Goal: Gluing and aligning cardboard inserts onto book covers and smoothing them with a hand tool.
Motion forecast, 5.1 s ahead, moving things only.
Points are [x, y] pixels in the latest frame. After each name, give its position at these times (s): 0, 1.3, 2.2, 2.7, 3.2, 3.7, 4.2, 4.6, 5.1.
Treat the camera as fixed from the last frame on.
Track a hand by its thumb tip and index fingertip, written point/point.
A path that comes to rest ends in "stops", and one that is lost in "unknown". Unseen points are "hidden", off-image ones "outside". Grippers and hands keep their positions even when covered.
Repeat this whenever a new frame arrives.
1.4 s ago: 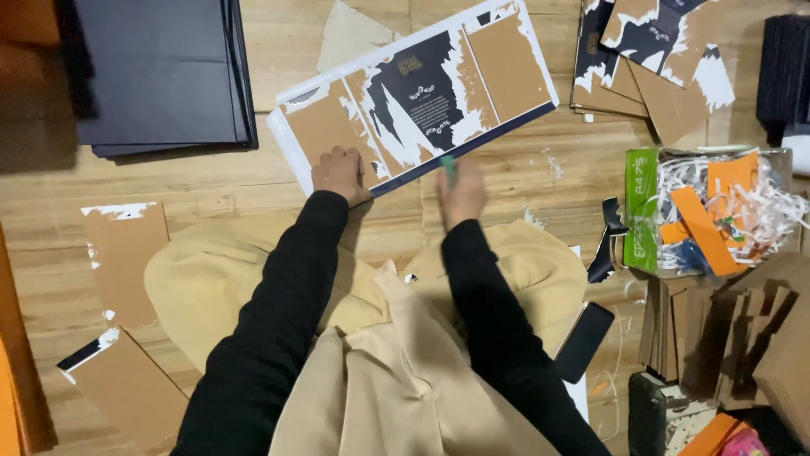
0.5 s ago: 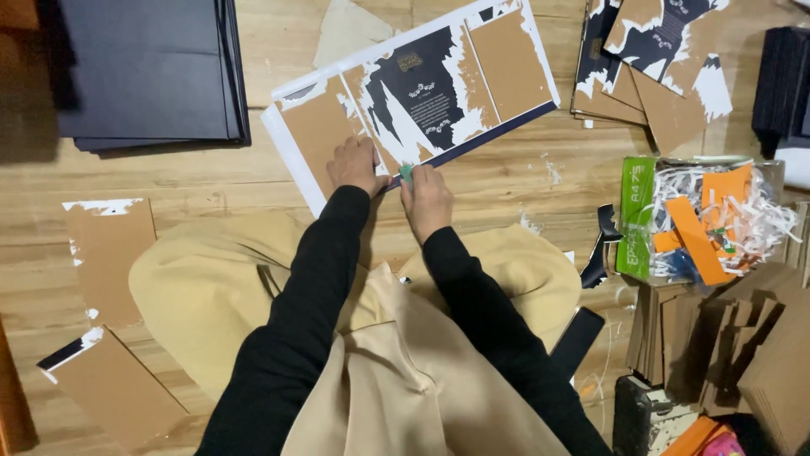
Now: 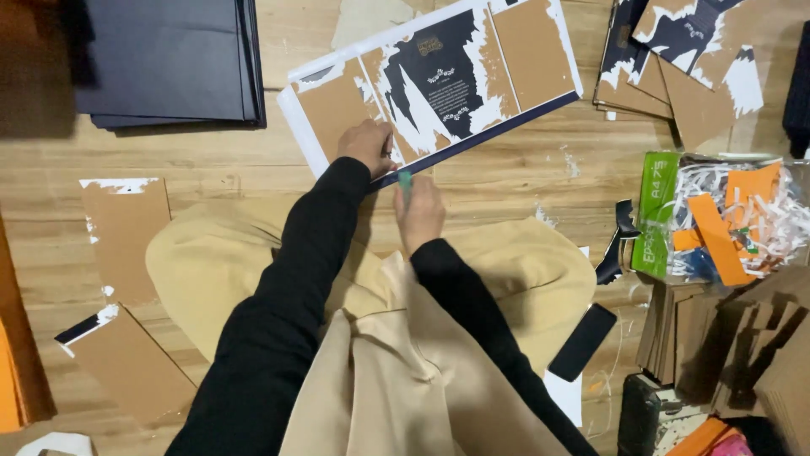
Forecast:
small green smoothing tool: [405, 185] [415, 169] [518, 118] [531, 108] [508, 121] [477, 138] [445, 154] [582, 106] [585, 177]
left hand: [395, 166]/[386, 150] [397, 175]/[387, 141] [398, 177]/[387, 140] [400, 177]/[388, 135] [386, 172]/[382, 138] [388, 144]/[383, 138] [405, 169]/[387, 142] [405, 174]/[386, 142] [458, 184]/[455, 139]
right hand: [404, 186]/[414, 181] [409, 177]/[421, 173] [508, 126]/[521, 123] [525, 115]/[536, 111] [501, 128]/[515, 125] [363, 209]/[357, 201] [442, 163]/[451, 154] [574, 106]/[589, 105] [550, 163]/[557, 164]

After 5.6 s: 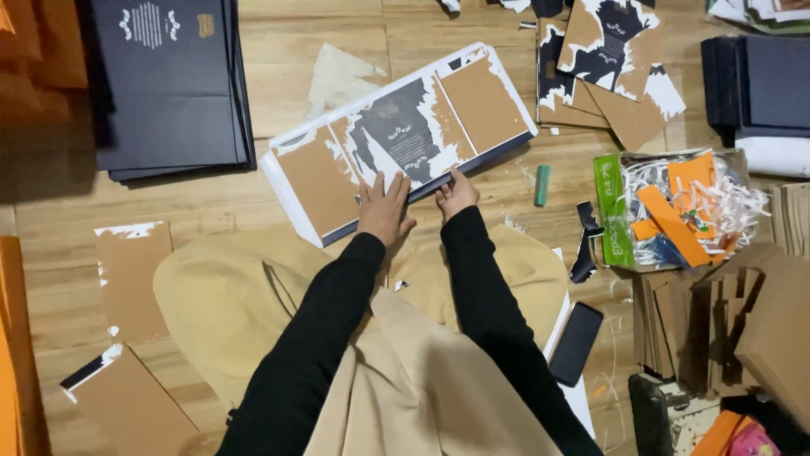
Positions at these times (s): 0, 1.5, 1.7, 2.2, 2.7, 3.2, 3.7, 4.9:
navy book cover with cardboard inserts: [399, 142] [381, 112] [380, 156] [387, 146] stops
small green smoothing tool: [542, 185] [542, 185] [542, 185] [542, 185] [542, 185] [542, 185] [542, 185] [488, 150]
left hand: [415, 219]/[408, 176] [368, 208]/[320, 184] [377, 226]/[375, 183] [372, 213]/[377, 195] [398, 203]/[386, 186] [446, 187]/[427, 161] [445, 175]/[428, 159] [440, 176]/[428, 160]
right hand: [451, 169]/[451, 174] [404, 154]/[391, 143] [379, 203]/[378, 199] [407, 194]/[405, 184] [413, 195]/[415, 176] [461, 176]/[472, 156] [525, 179]/[556, 165] [483, 170]/[489, 161]

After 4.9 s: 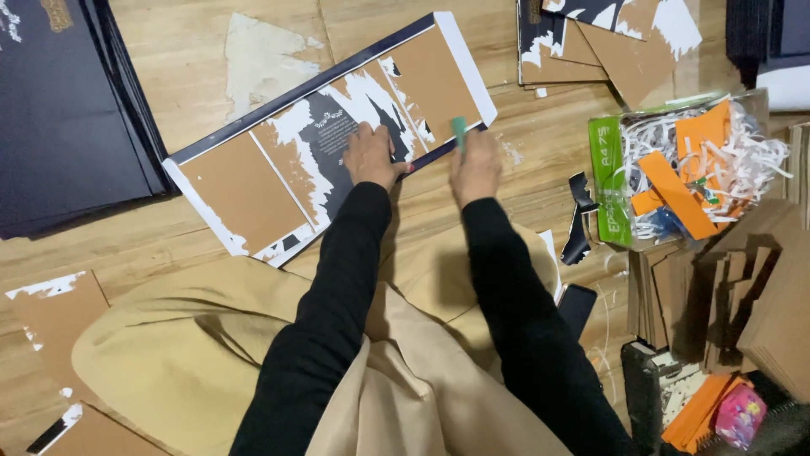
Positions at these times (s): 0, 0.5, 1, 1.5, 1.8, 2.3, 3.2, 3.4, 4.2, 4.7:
navy book cover with cardboard inserts: [332, 138] [330, 142] [332, 143] [326, 147] [327, 148] [328, 142] [341, 113] [335, 115] [339, 117] [340, 110]
small green smoothing tool: [459, 133] [453, 143] [417, 166] [379, 182] [358, 191] [481, 127] [355, 202] [381, 175] [369, 198] [361, 214]
left hand: [405, 170]/[388, 154] [407, 170]/[387, 153] [356, 208]/[321, 179] [345, 204]/[322, 182] [343, 204]/[322, 183] [347, 199]/[326, 179] [322, 216]/[297, 193] [320, 216]/[297, 195] [336, 221]/[301, 191] [326, 218]/[300, 188]
right hand: [456, 155]/[462, 145] [454, 158]/[459, 150] [418, 180]/[425, 172] [386, 201]/[390, 186] [377, 202]/[381, 187] [471, 143]/[481, 134] [358, 211]/[364, 203] [377, 191]/[384, 183] [327, 263]/[325, 247] [356, 230]/[362, 217]

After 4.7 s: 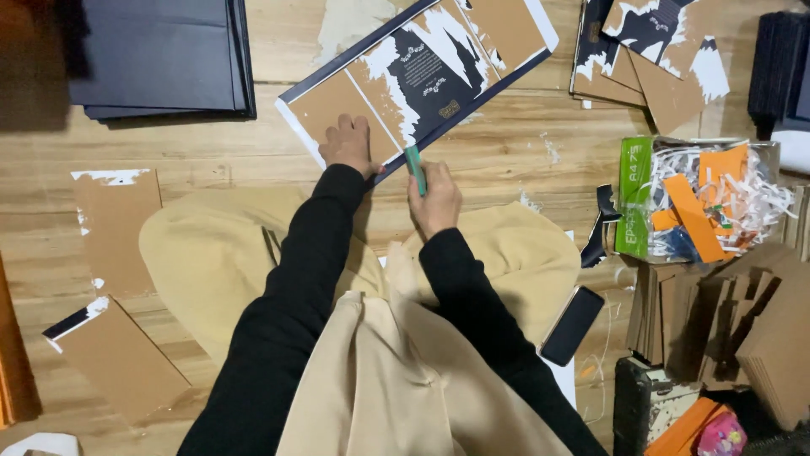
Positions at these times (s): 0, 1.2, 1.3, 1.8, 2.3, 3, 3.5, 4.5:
navy book cover with cardboard inserts: [419, 70] [418, 73] [417, 72] [421, 71] [423, 69] [426, 68] [426, 87] [421, 77]
small green smoothing tool: [415, 170] [372, 233] [401, 193] [457, 105] [492, 87] [547, 53] [465, 13] [472, 117]
left hand: [380, 169]/[363, 135] [394, 162]/[364, 133] [390, 163]/[363, 129] [389, 161]/[365, 129] [388, 164]/[363, 129] [393, 165]/[367, 129] [378, 177]/[358, 141] [397, 128]/[383, 87]
right hand: [407, 184]/[415, 173] [372, 232]/[371, 218] [395, 206]/[399, 181] [454, 131]/[449, 111] [491, 113]/[489, 92] [539, 73]/[549, 55] [479, 28]/[478, 14] [463, 122]/[484, 115]

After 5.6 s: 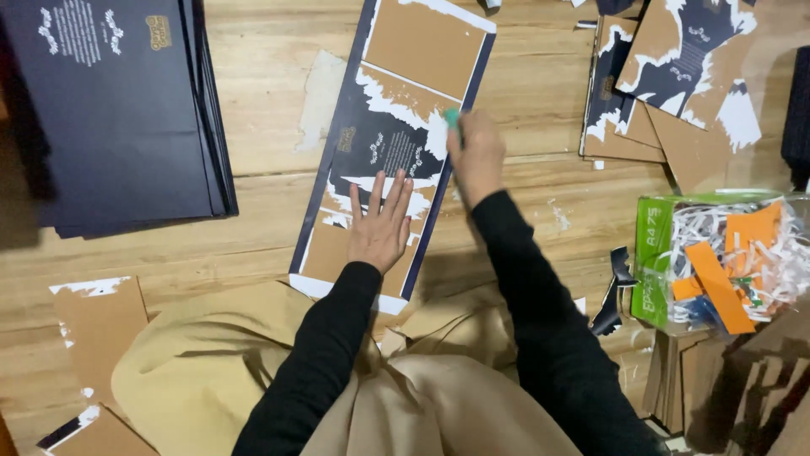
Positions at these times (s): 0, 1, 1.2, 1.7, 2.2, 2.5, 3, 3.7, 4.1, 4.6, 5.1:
navy book cover with cardboard inserts: [395, 146] [392, 143] [389, 143] [391, 156] [391, 155] [387, 149] [390, 149] [390, 147] [384, 142] [392, 133] [391, 128]
small green smoothing tool: [453, 123] [459, 98] [462, 114] [444, 181] [442, 225] [430, 237] [407, 282] [489, 258] stops
left hand: [410, 219]/[411, 180] [411, 218]/[411, 179] [409, 219]/[411, 182] [406, 217]/[403, 181] [389, 212]/[395, 179] [387, 214]/[398, 178] [376, 213]/[394, 172] [311, 233]/[307, 224] [373, 304]/[345, 250] [354, 252]/[349, 254] [359, 254]/[349, 239]
right hand: [453, 130]/[461, 129] [458, 101]/[466, 105] [453, 125]/[464, 119] [437, 176]/[447, 170] [422, 233]/[431, 225] [417, 253]/[426, 245] [405, 298]/[410, 290] [423, 268]/[430, 268] [442, 251]/[452, 236] [419, 294]/[443, 248] [419, 263]/[435, 243]

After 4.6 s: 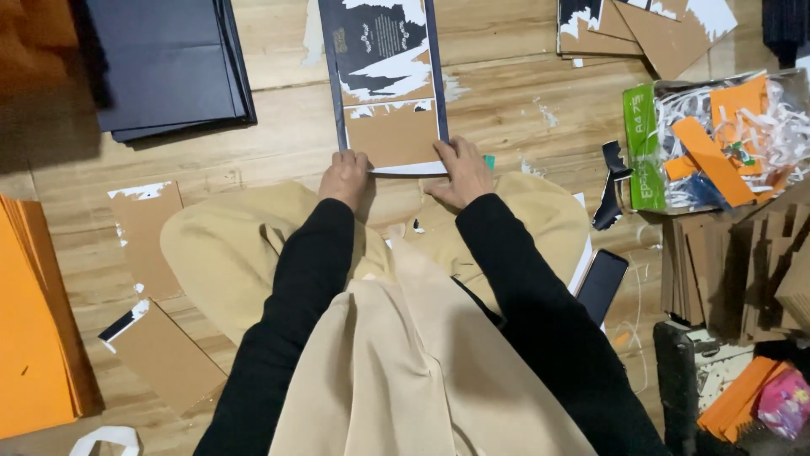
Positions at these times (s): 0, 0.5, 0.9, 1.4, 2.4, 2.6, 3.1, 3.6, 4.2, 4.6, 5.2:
navy book cover with cardboard inserts: [382, 38] [382, 39] [380, 35] [380, 36] [375, 38] [376, 39] [372, 36] [369, 39] [393, 16] [409, 24] [371, 53]
small green smoothing tool: [490, 163] [490, 163] [486, 165] [481, 167] [380, 177] [358, 179] [478, 152] stops
left hand: [361, 168]/[357, 169] [366, 167]/[355, 153] [360, 164]/[355, 147] [348, 161]/[353, 148] [342, 158]/[350, 146] [342, 156]/[351, 147] [342, 153]/[332, 131] [334, 134]/[329, 137] [339, 64]/[332, 47] outside [385, 202]/[385, 160]
right hand: [421, 188]/[438, 142] [420, 167]/[432, 144] [425, 156]/[434, 135] [471, 177]/[485, 158] [350, 199]/[344, 186] [363, 192]/[357, 171] [444, 161]/[452, 138] [425, 173]/[430, 156] [475, 74]/[531, 26] [489, 109]/[482, 99] [421, 102]/[431, 96]

